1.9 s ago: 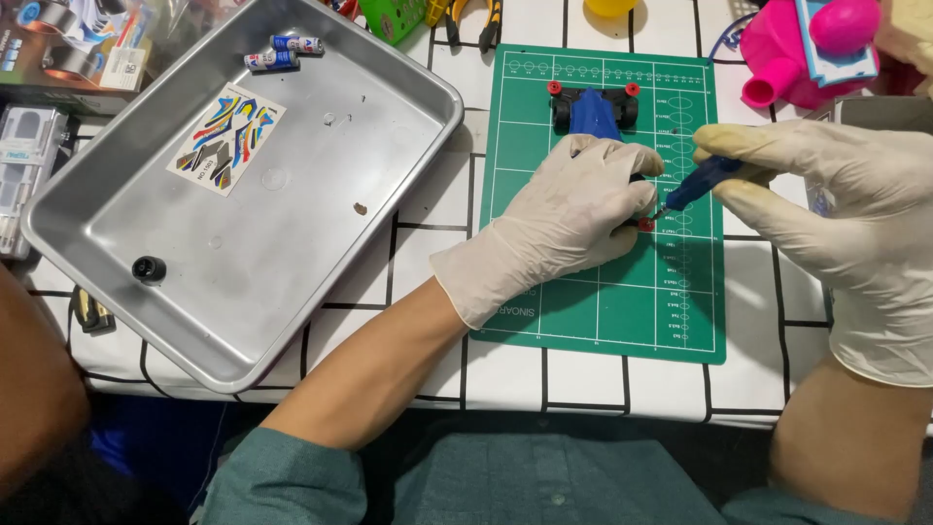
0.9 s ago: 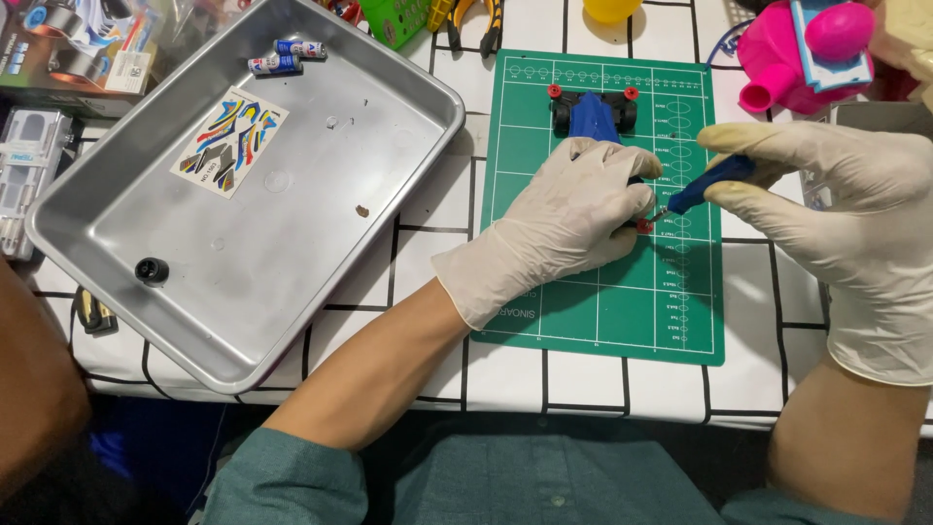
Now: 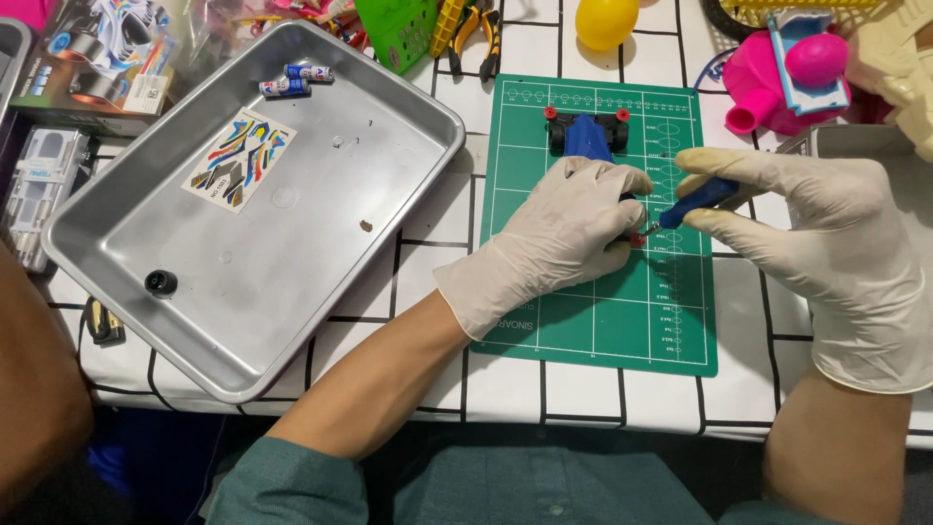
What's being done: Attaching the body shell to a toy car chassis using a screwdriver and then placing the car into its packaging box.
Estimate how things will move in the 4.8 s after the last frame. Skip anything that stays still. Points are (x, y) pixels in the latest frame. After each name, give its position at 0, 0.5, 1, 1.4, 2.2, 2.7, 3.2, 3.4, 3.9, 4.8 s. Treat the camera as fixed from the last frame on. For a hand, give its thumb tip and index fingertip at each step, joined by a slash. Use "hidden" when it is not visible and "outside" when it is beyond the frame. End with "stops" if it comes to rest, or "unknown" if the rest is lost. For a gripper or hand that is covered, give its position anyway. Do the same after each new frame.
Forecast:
blue-handled screwdriver: (697, 201) (701, 202) (702, 207) (700, 202) (696, 203) (698, 192) (774, 156) (757, 167) (761, 167) (719, 172)
left hand: (629, 239)/(623, 222) (625, 236)/(624, 219) (629, 233)/(626, 217) (606, 218)/(636, 186) (591, 220)/(605, 179) (592, 224)/(609, 180) (499, 61)/(508, 73) (334, 117)/(355, 108) (350, 134)/(361, 133) (597, 191)/(587, 182)
right hand: (686, 220)/(689, 155) (679, 221)/(691, 165) (674, 228)/(673, 163) (666, 235)/(671, 156) (671, 231)/(669, 157) (670, 229)/(686, 144) (736, 166)/(742, 144) (721, 177)/(756, 122) (729, 181)/(759, 118) (689, 184)/(736, 115)

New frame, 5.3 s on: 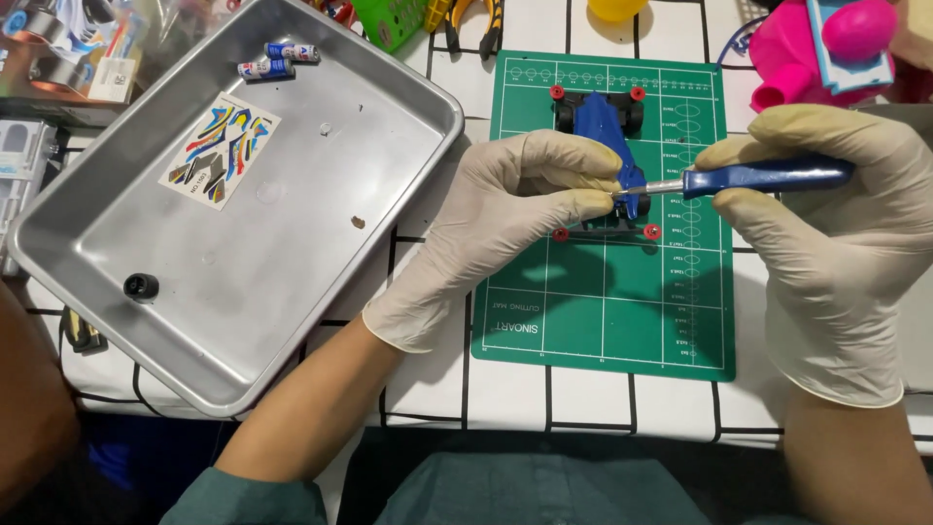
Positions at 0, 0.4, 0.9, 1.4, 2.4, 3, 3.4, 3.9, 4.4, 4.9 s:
blue-handled screwdriver: (744, 178) (742, 179) (736, 180) (729, 180) (710, 177) (616, 206) (609, 212) (601, 221) (596, 225) (589, 228)
tiny metal screw: (617, 194) (619, 192) (617, 187) (615, 186) (595, 194) (553, 234) (552, 236) (552, 238) (550, 243) hidden
left hand: (609, 206)/(612, 168) (611, 203)/(614, 165) (611, 203)/(612, 167) (616, 191)/(608, 165) (557, 162)/(571, 145) (540, 200)/(555, 179) (545, 202)/(560, 174) (538, 222)/(559, 184) (529, 234)/(547, 213) (539, 249)/(558, 235)
right hand: (709, 182)/(776, 119) (706, 192)/(769, 120) (697, 192)/(762, 122) (678, 193)/(751, 123) (677, 189)/(749, 101) (590, 223)/(617, 158) (582, 227)/(609, 171) (579, 229)/(594, 183) (581, 228)/(588, 180) (605, 220)/(584, 190)

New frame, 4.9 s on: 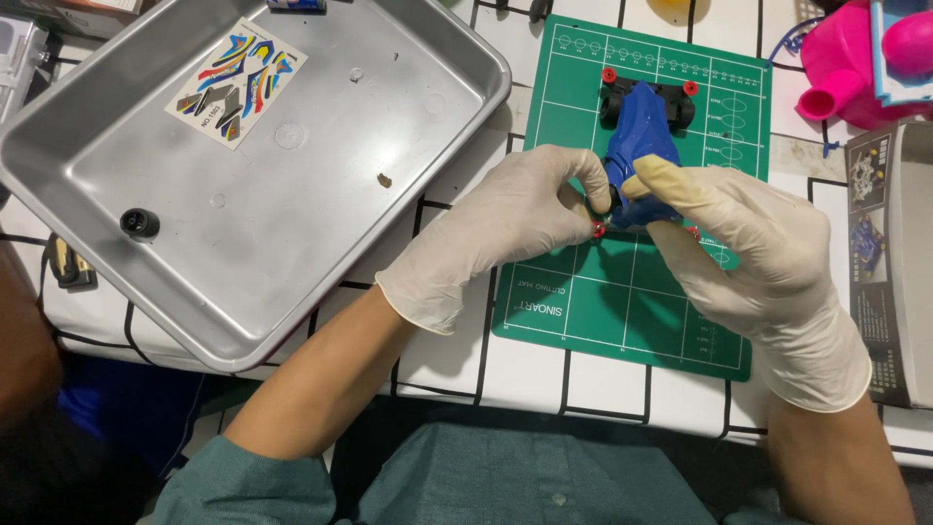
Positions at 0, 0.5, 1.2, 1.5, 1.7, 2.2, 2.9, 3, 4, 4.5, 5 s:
blue-handled screwdriver: (647, 211) (643, 209) (638, 216) (634, 220) (637, 218) (635, 219) (633, 225) (631, 223) (633, 226) (673, 206) (799, 178)
left hand: (579, 229)/(601, 216) (589, 235)/(609, 229) (584, 233)/(607, 235) (583, 232)/(606, 236) (582, 234)/(604, 238) (580, 233)/(604, 237) (580, 234)/(604, 238) (582, 232)/(602, 237) (582, 233)/(607, 236) (593, 240)/(615, 234) (601, 216)/(605, 213)
right hand: (661, 205)/(654, 169) (645, 204)/(665, 178) (644, 206)/(662, 189) (647, 210)/(660, 195) (656, 204)/(671, 192) (657, 202)/(657, 193) (652, 213)/(656, 197) (652, 195)/(646, 198) (643, 224)/(658, 209) (658, 208)/(699, 159) (800, 159)/(859, 101)

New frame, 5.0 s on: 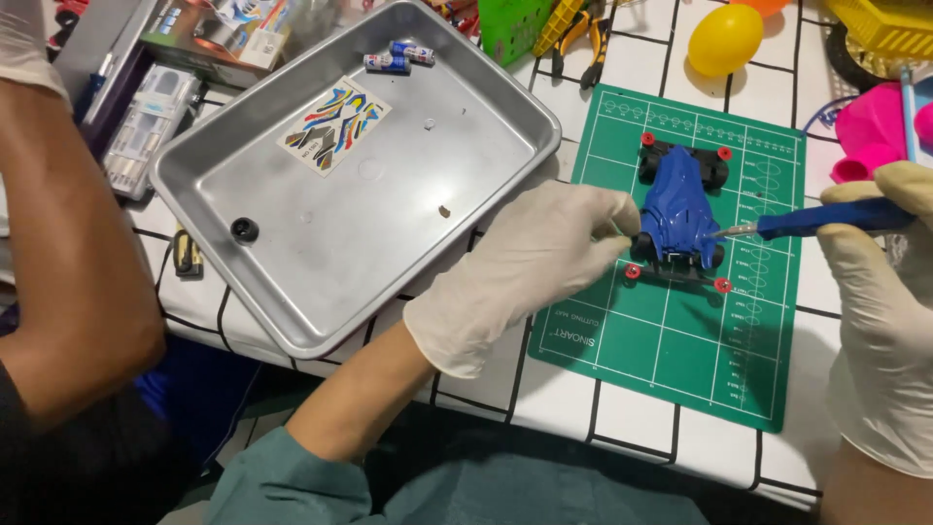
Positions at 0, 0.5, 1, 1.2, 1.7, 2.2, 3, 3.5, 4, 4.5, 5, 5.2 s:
blue-handled screwdriver: (819, 220) (835, 212) (845, 208) (868, 200) (893, 124) (824, 119) (794, 151) (812, 134) (823, 130) (763, 51) (703, 71) (698, 73)
tiny metal screw: (464, 111) hidden hidden hidden hidden (723, 125) hidden hidden hidden (707, 90) (664, 110) (659, 111)
left hand: (633, 242)/(636, 241) (448, 92)/(431, 61) (449, 79)/(452, 69) (600, 86)/(617, 77) (706, 134)/(716, 127) (691, 127)/(704, 138) (685, 131)/(696, 148) (694, 141)/(705, 152) (689, 127)/(715, 126) (622, 89)/(614, 80) (615, 72)/(626, 92) (616, 69)/(624, 83)
right hand: (820, 203)/(873, 155) (838, 202)/(893, 155) (858, 213)/(920, 162) (872, 202)/outside (910, 120)/outside (849, 111)/(902, 79) (816, 139)/(821, 132) (786, 140)/(895, 75) (804, 135)/(905, 72) (749, 69)/outside (695, 84)/(728, 17) (692, 84)/(723, 20)

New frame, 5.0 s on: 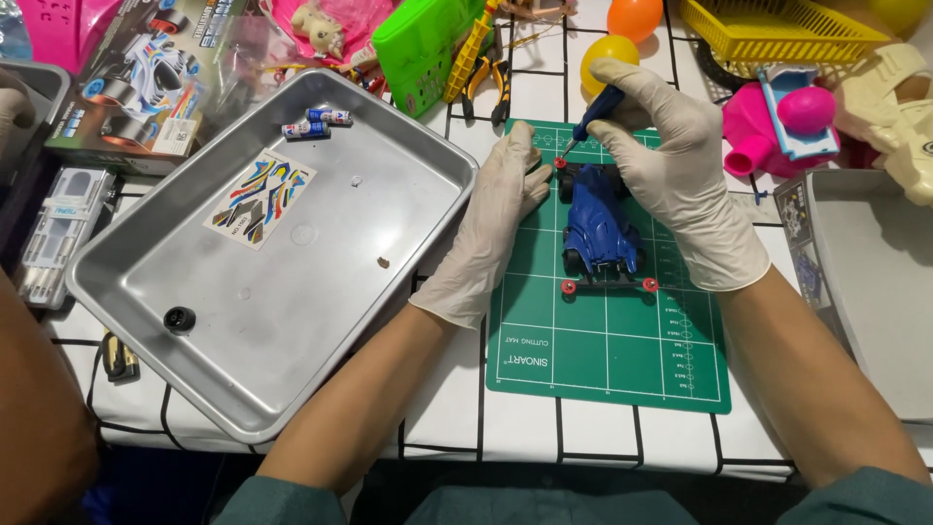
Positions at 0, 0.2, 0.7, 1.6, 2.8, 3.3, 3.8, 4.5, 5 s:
left hand: (519, 126)/(538, 136) (518, 124)/(535, 128) (521, 124)/(545, 134) (531, 125)/(558, 148) (537, 127)/(563, 151) (538, 129)/(561, 150) (537, 130)/(561, 150) (539, 130)/(572, 155) (541, 128)/(563, 151)
right hand: (592, 124)/(603, 69) (591, 124)/(600, 71) (589, 126)/(596, 74) (594, 113)/(595, 71) (603, 111)/(603, 67) (596, 113)/(600, 78) (602, 106)/(597, 78) (594, 116)/(598, 73) (600, 120)/(590, 77)

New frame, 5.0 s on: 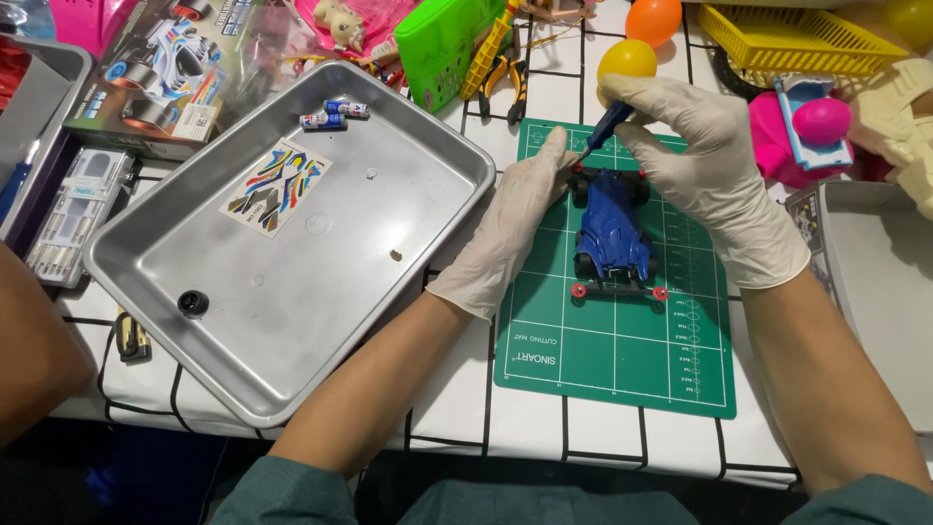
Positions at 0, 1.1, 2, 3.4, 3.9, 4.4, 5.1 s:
blue-handled screwdriver: (606, 125) (652, 98) (737, 137) (764, 131) (729, 146) (723, 152) (735, 147)
tiny metal screw: (370, 175) (370, 175) hidden hidden (638, 171) (639, 177) (645, 174)
left hand: (560, 129)/(578, 153) (564, 137)/(568, 137) (363, 178)/(369, 169) (629, 171)/(627, 169) (629, 174)/(634, 174) (629, 175)/(632, 178) (635, 173)/(643, 170)
right hand: (618, 124)/(611, 79) (635, 114)/(671, 32) (722, 141)/(767, 87) (752, 138)/(825, 72) (715, 155)/(778, 91) (707, 162)/(769, 101) (709, 158)/(782, 93)

